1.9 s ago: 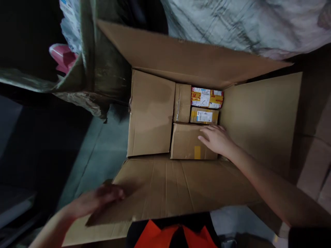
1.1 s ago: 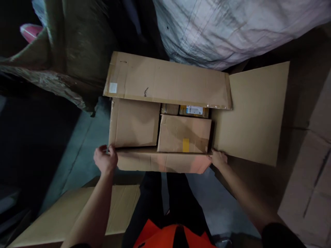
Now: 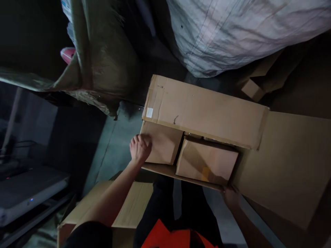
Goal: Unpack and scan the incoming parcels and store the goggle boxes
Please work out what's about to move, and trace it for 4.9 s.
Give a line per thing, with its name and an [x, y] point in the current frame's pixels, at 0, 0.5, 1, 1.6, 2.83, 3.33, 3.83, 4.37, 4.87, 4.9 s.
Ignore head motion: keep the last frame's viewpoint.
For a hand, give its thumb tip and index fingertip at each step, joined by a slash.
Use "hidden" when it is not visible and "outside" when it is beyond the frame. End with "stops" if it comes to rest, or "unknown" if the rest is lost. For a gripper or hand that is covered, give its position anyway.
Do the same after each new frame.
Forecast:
large cardboard carton of parcels: [192, 143] [195, 143] [194, 136] [189, 137] [186, 137] [186, 134] [184, 105] [191, 108] [187, 104] [187, 104]
brown parcel with yellow tape: [207, 162] [207, 162] [207, 162] [207, 162] [207, 162] [207, 162] [207, 162] [207, 162] [197, 142] [197, 141]
left hand: [153, 142]/[147, 138] [182, 139]/[185, 137] [186, 152]/[186, 150] [146, 133]/[126, 122] [143, 130]/[143, 131] [138, 126]/[137, 126] [141, 90]/[133, 91] [141, 96]/[137, 98] [181, 115]/[179, 119] [181, 115]/[180, 119]

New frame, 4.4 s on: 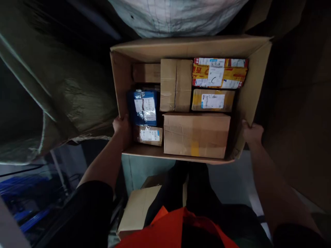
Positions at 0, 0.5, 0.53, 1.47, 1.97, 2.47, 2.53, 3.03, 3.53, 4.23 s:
brown parcel with yellow tape: [197, 136] [201, 139] [200, 138] hidden outside outside outside outside outside outside
left hand: [128, 116]/[126, 119] [172, 122]/[174, 123] [172, 122]/[175, 124] unknown

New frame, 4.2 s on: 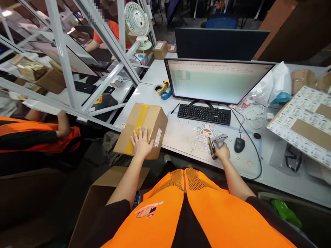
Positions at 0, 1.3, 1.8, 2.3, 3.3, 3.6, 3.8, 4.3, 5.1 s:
brown parcel with yellow tape: [142, 130] [141, 129] [142, 130] [139, 130] [138, 126] [140, 125] [140, 127] [135, 130] [129, 123]
yellow and black utility knife: [212, 148] [212, 148] [212, 148] [211, 148] [171, 124] [169, 122] [170, 126] [168, 146] [141, 109]
left hand: [153, 139]/[145, 127] [150, 138]/[146, 128] [151, 137]/[145, 128] [144, 142]/[144, 131] [122, 116]/[119, 113] [121, 115]/[119, 112] [122, 115]/[120, 113] [118, 118]/[115, 117] [128, 136]/[130, 133]
right hand: [217, 148]/[223, 144] [218, 144]/[226, 140] [213, 124]/[216, 122] [207, 134]/[208, 131] [164, 120]/[164, 116] [161, 118]/[162, 116] [160, 123]/[161, 122] [160, 136]/[165, 138] [139, 100]/[144, 98]

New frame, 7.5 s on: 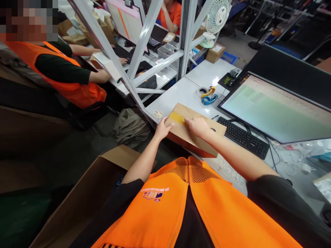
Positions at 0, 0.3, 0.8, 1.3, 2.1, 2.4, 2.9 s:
brown parcel with yellow tape: [195, 130] [195, 129] [194, 128] [194, 127] [200, 121] [194, 130] [195, 131]
yellow and black utility knife: [199, 126] [241, 149] [236, 163] [247, 167] stops
left hand: [173, 124]/[169, 117] [173, 123]/[168, 114] [198, 150]/[201, 133] [196, 148]/[198, 133] [195, 133]/[194, 124] [178, 152]/[179, 153] [183, 131]/[187, 135]
right hand: [191, 123]/[188, 123] [234, 153]/[228, 149] [231, 159]/[235, 156] [203, 130]/[206, 122] [221, 103]/[220, 107] [220, 105]/[220, 109] [197, 133]/[195, 133]

